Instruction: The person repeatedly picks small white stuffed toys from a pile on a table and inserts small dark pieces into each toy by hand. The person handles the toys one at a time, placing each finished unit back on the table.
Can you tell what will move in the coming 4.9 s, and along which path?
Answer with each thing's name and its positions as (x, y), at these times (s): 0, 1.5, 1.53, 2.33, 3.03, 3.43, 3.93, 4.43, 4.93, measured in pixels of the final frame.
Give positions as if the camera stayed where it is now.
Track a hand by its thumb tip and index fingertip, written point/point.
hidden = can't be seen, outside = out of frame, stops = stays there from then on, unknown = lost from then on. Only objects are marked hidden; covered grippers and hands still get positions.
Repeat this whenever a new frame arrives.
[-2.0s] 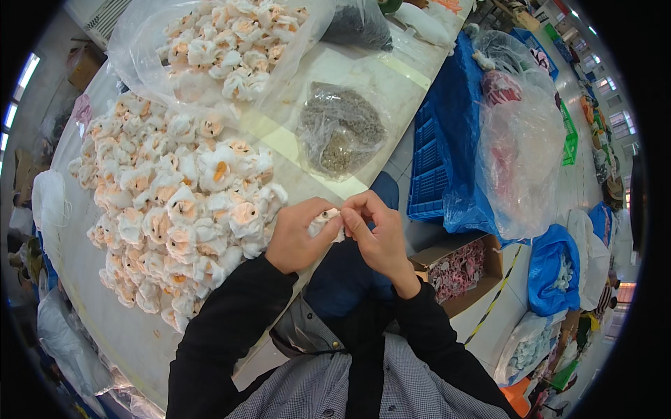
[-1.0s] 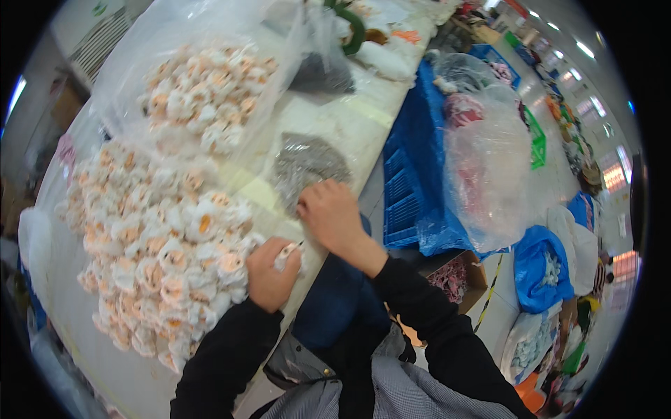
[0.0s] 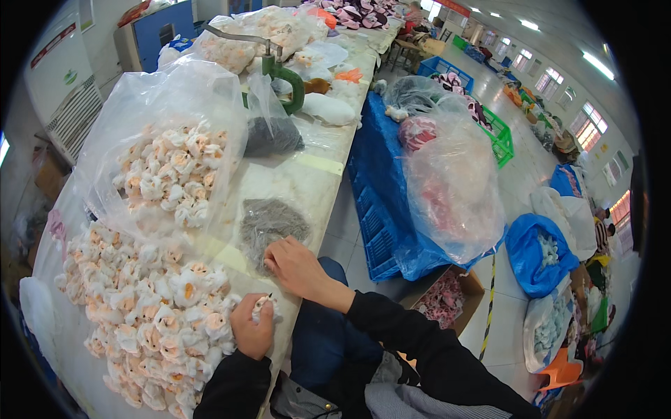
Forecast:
small white and peach stuffed toy: (263, 308) (264, 306) (264, 306) (268, 309) (272, 309) (275, 311) (279, 311) (282, 312) (288, 307)
left hand: (267, 304)/(266, 299) (267, 303)/(267, 297) (267, 303)/(267, 297) (274, 302)/(273, 299) (277, 307)/(276, 299) (281, 308)/(280, 302) (281, 310)/(281, 301) (288, 309)/(287, 301) (288, 307)/(287, 298)
right hand: (269, 263)/(271, 258) (273, 290)/(270, 291) (273, 290)/(270, 291) (278, 294)/(277, 293) (283, 293)/(279, 294) (287, 301)/(289, 297) (290, 300)/(292, 298) (292, 304)/(295, 301) (294, 299)/(296, 297)

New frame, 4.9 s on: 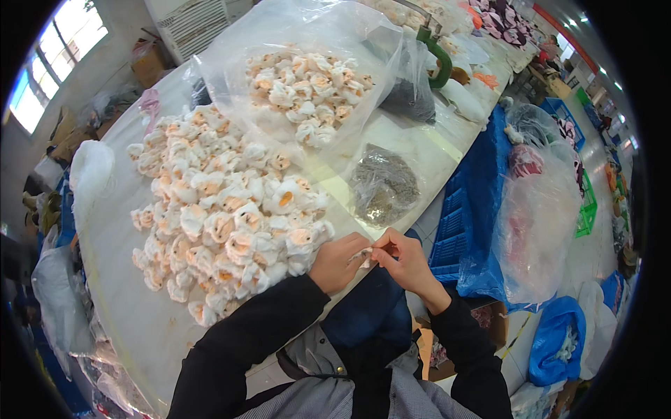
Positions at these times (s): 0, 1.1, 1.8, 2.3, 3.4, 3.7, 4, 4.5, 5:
small white and peach stuffed toy: hidden hidden hidden (301, 202) (379, 251) (376, 248) (379, 252) (374, 248) (365, 264)
left hand: (364, 257)/(368, 248) (230, 186)/(211, 177) (255, 214)/(252, 195) (306, 225)/(298, 202) (380, 254)/(374, 228) (377, 258)/(378, 229) (377, 263)/(385, 254) (374, 260)/(382, 239) (374, 264)/(373, 255)
right hand: (374, 252)/(377, 251) (398, 287)/(389, 299) (414, 274)/(403, 288) (400, 283)/(393, 290) (392, 254)/(390, 246) (390, 246)/(388, 240) (386, 247)/(384, 242) (379, 255)/(386, 252) (381, 256)/(383, 256)

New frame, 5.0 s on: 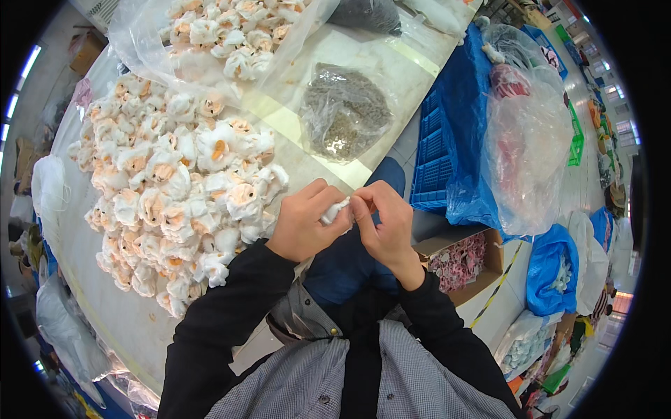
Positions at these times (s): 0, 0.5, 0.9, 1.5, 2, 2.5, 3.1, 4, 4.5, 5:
small white and peach stuffed toy: (335, 212) (335, 216) (326, 204) (323, 198) (325, 196) (327, 202) (333, 209) (333, 210) (348, 198) (330, 191)
left hand: (347, 210)/(343, 200) (340, 211)/(340, 203) (329, 195)/(324, 191) (325, 189)/(321, 188) (327, 189)/(322, 187) (329, 194)/(324, 190) (337, 201)/(337, 194) (337, 201)/(335, 195) (341, 199)/(345, 188) (334, 190)/(332, 169)
right hand: (353, 199)/(356, 199) (349, 198)/(352, 202) (351, 161)/(354, 160) (335, 148)/(338, 145) (343, 154)/(345, 155) (337, 180)/(340, 176) (347, 195)/(352, 194) (349, 198)/(349, 192) (372, 184)/(365, 188) (349, 201)/(354, 191)

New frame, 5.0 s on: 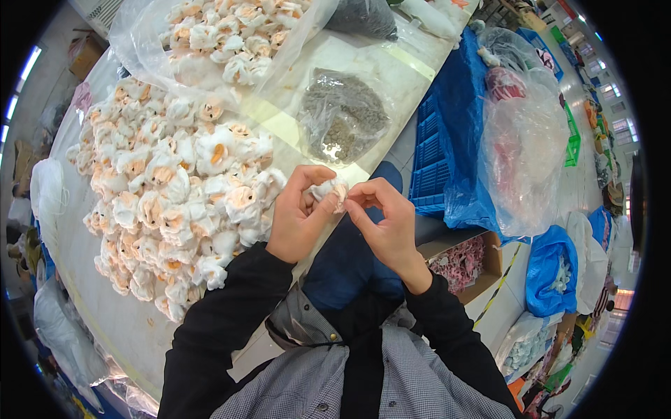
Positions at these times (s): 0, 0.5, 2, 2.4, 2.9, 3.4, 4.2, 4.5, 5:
left hand: (332, 193)/(329, 173) (326, 197)/(323, 170) (326, 202)/(331, 178) (339, 209)/(343, 195) (332, 195)/(333, 189) (323, 195)/(323, 191) (325, 188)/(324, 185) stops
right hand: (347, 203)/(352, 194) (338, 204)/(341, 193) (343, 199)/(347, 190) (346, 202)/(351, 198) (340, 189)/(345, 186) (344, 171)/(349, 167) (335, 141)/(338, 136) stops

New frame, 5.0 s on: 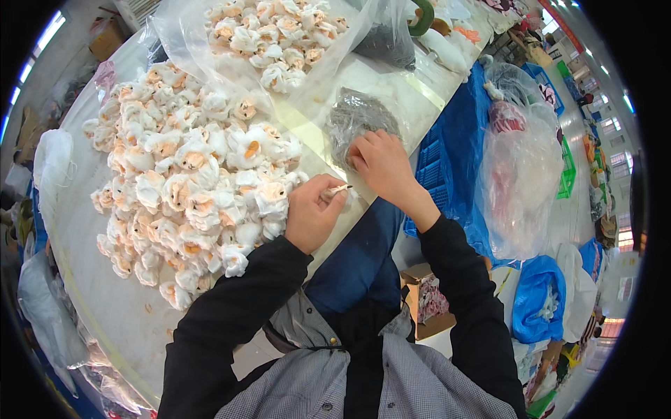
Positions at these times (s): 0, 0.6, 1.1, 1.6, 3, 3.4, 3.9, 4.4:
right hand: (357, 158)/(357, 155) (353, 159)/(356, 136) (350, 159)/(360, 131) (350, 156)/(366, 126) (344, 152)/(343, 144) (342, 155)/(343, 149) (344, 151)/(346, 147) (352, 151)/(355, 149)

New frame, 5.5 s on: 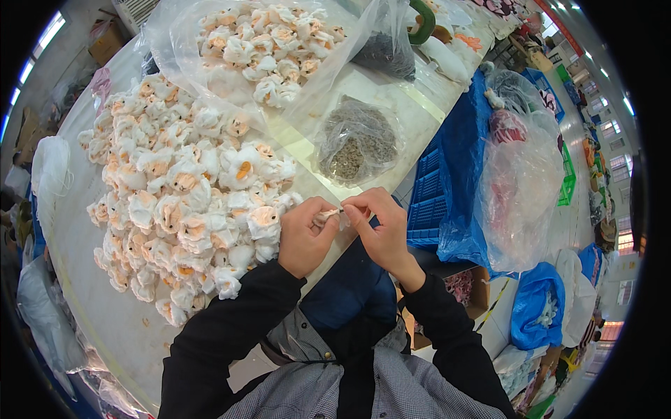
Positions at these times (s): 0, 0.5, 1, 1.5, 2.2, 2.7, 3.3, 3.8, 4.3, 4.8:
small white and peach stuffed toy: (330, 217) (330, 217) (332, 218) (337, 223) (333, 225) (332, 226) (332, 221) (331, 215) (338, 218) (346, 179)
left hand: (334, 218)/(332, 216) (335, 218)/(333, 217) (336, 221)/(334, 217) (338, 224)/(338, 219) (336, 226)/(336, 222) (336, 227)/(338, 222) (334, 212)/(329, 200) (330, 218)/(329, 202) (335, 226)/(334, 205) (337, 226)/(331, 197)
right hand: (348, 209)/(348, 204) (346, 216)/(344, 208) (349, 216)/(345, 210) (353, 222)/(354, 217) (345, 226)/(347, 221) (348, 227)/(347, 224) (342, 231)/(344, 222) (339, 227)/(344, 219) (340, 233)/(343, 228) (367, 182)/(368, 180)

